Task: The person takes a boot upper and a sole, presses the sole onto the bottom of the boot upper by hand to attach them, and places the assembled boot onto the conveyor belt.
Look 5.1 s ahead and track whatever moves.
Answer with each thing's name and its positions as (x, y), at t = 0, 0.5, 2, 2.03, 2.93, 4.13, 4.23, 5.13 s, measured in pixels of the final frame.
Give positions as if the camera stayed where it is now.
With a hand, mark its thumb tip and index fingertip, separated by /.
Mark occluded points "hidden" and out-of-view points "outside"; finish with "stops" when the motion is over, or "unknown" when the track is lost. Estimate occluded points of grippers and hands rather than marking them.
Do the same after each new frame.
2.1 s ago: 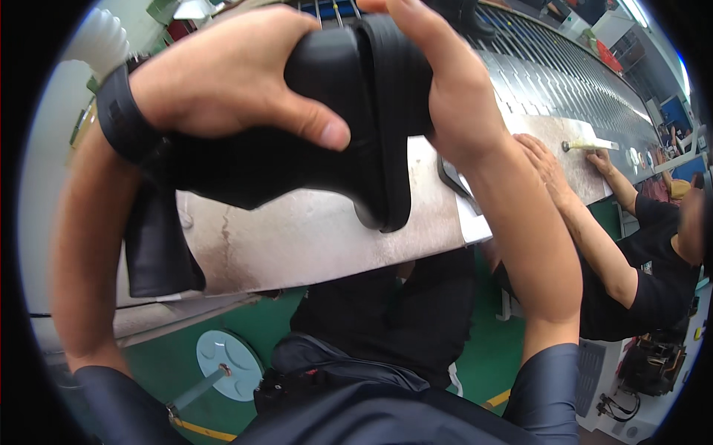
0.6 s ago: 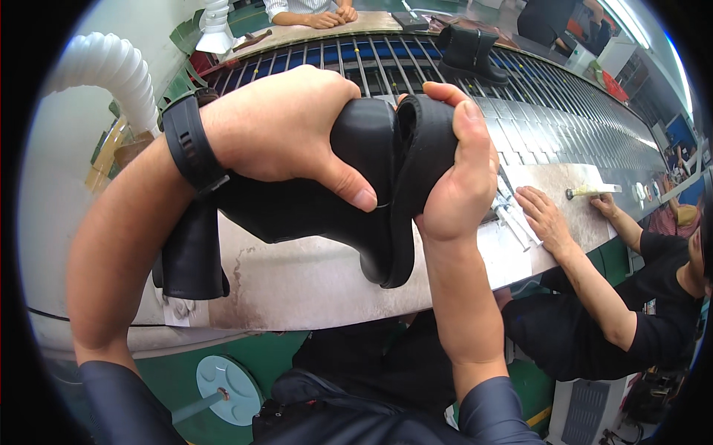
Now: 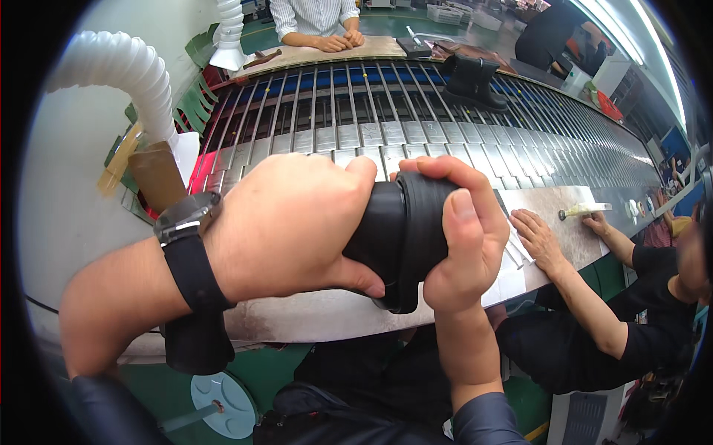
black leather boot upper: (362, 239) (382, 316) (302, 317) (308, 296) (309, 290) (307, 288) (307, 287) (316, 288)
black rubber sole: (423, 234) (428, 303) (399, 355) (404, 342) (367, 338) (358, 339) (358, 339) (372, 324)
left hand: (367, 283)/(344, 186) (374, 345)/(357, 272) (330, 368)/(347, 338) (327, 355)/(346, 325) (348, 362)/(331, 325) (346, 357)/(330, 321) (346, 356)/(331, 321) (345, 356)/(340, 327)
right hand: (457, 193)/(423, 161) (463, 303)/(441, 251) (359, 418)/(369, 404) (346, 405)/(356, 391) (387, 319)/(372, 311) (373, 330)/(368, 319) (373, 331)/(368, 319) (383, 331)/(389, 299)

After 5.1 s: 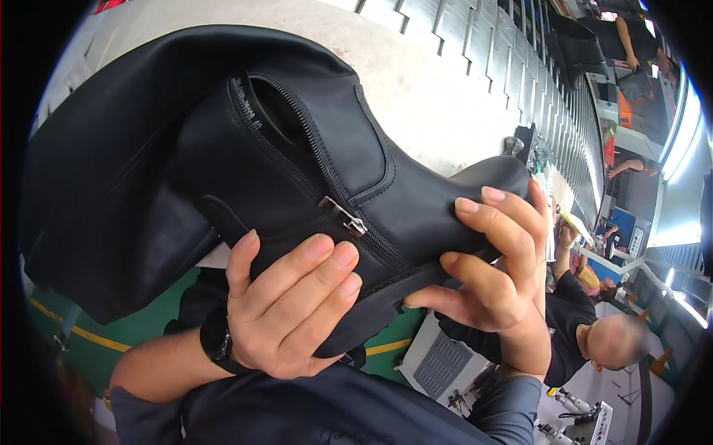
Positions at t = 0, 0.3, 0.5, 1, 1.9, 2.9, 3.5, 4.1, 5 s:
black leather boot upper: (306, 167) (315, 167) (236, 157) (252, 136) (328, 267) (358, 313) (452, 260) (473, 259) (633, 336)
black rubber sole: (412, 287) (413, 284) (458, 268) (447, 267) (383, 293) (445, 262) (475, 266) (488, 279) (637, 327)
left hand: (349, 327)/(348, 273) (372, 339)/(355, 266) (430, 341)/(470, 191) (425, 306)/(446, 156) (418, 271)/(413, 181) (417, 293)/(412, 203) (421, 311)/(416, 221) (421, 316)/(430, 211) (481, 316)/(646, 239)
right hand: (411, 292)/(454, 258) (414, 293)/(466, 250) (434, 278)/(493, 232) (416, 282)/(485, 236) (462, 156)/(479, 167) (540, 213)/(523, 151) (578, 157)/(524, 103) (560, 147)/(522, 148) unknown

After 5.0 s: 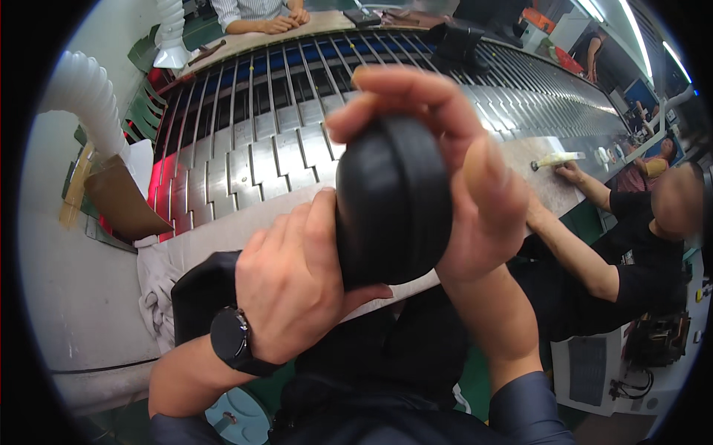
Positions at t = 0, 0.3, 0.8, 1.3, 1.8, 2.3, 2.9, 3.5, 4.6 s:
black leather boot upper: (359, 228) (366, 263) (262, 287) (345, 213) (391, 314) (368, 368) (376, 374) (403, 353) (314, 254)
black rubber sole: (429, 206) (427, 249) (418, 286) (393, 194) (437, 245) (386, 324) (384, 332) (339, 338) (368, 353)
left hand: (377, 291)/(338, 186) (433, 316)/(358, 172) (433, 292)/(390, 178) (405, 251)/(328, 156) (284, 182)/(326, 186) (357, 309)/(332, 222) (354, 310)/(352, 277) (316, 234)/(370, 257) (313, 209)/(318, 174)
right hand: (464, 141)/(367, 74) (530, 88)/(330, 133) (298, 204)/(327, 173) (387, 228)/(428, 121) (405, 330)/(440, 293) (390, 369)/(397, 337) (386, 374)/(391, 354) (393, 370)/(397, 340) (365, 385)/(390, 288)

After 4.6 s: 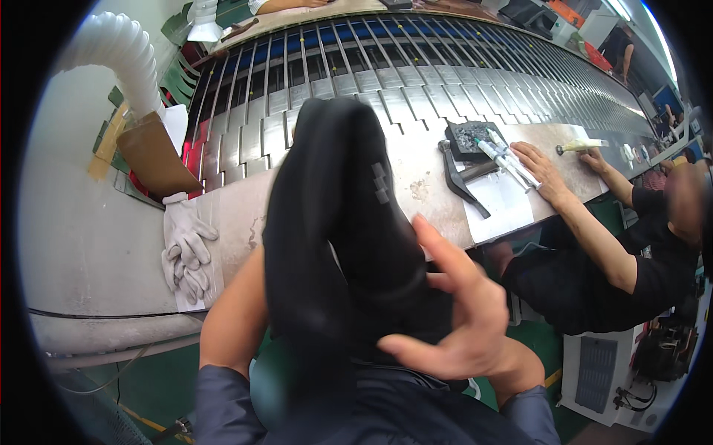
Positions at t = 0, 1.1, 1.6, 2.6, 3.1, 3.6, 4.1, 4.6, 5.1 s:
black leather boot upper: (351, 195) (329, 174) (354, 192) (381, 305) (381, 312) (394, 269) (411, 72) stops
black rubber sole: (396, 298) (367, 280) (387, 250) (400, 256) (401, 280) (348, 256) (427, 128) (423, 122) (423, 122)
left hand: (351, 157)/(357, 128) (310, 135)/(316, 129) (329, 279)/(377, 96) (360, 219)/(337, 143) (382, 252)/(386, 205) (361, 193)/(358, 182) (324, 264)/(311, 241) (324, 266)/(311, 245) (313, 252)/(295, 269)
right hand: (389, 334)/(424, 226) (325, 292)/(382, 180) (336, 287)/(391, 142) (395, 337)/(418, 300) (397, 350)/(412, 322) (444, 292)/(439, 269) (425, 79)/(438, 73) (394, 175)/(403, 155) (386, 200)/(391, 201)

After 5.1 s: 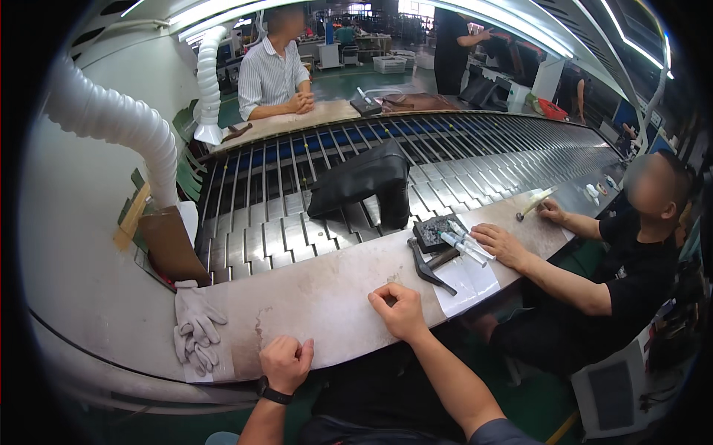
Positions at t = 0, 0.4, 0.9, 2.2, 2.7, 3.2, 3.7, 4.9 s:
left hand: (311, 340)/(296, 354) (310, 340)/(296, 353) (311, 342)/(296, 354) (300, 346)/(284, 355) (295, 348)/(282, 358) stops
right hand: (371, 294)/(375, 294) (378, 290)/(399, 304) (369, 302)/(391, 314) (618, 192)/(636, 166) (608, 178)/(621, 160) (360, 303)/(381, 312) (355, 299)/(372, 310) (356, 301)/(378, 311)

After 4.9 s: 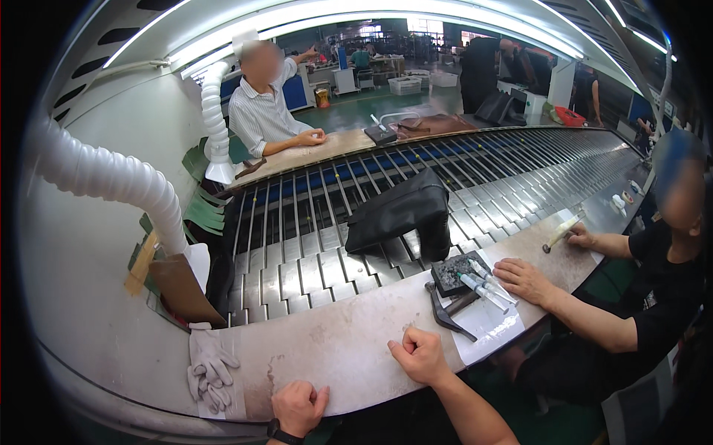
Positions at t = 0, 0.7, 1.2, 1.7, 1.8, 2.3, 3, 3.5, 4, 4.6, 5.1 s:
left hand: (326, 387)/(311, 398) (322, 388)/(307, 398) (321, 389)/(305, 399) (320, 389)/(304, 399) (319, 389)/(303, 399) (316, 389)/(301, 399) stops
right hand: (390, 341)/(412, 351) (381, 346)/(402, 354) (378, 347)/(401, 355) (376, 349)/(399, 357) (375, 349)/(399, 357) (373, 350)/(395, 357) (372, 350)/(392, 359) stops

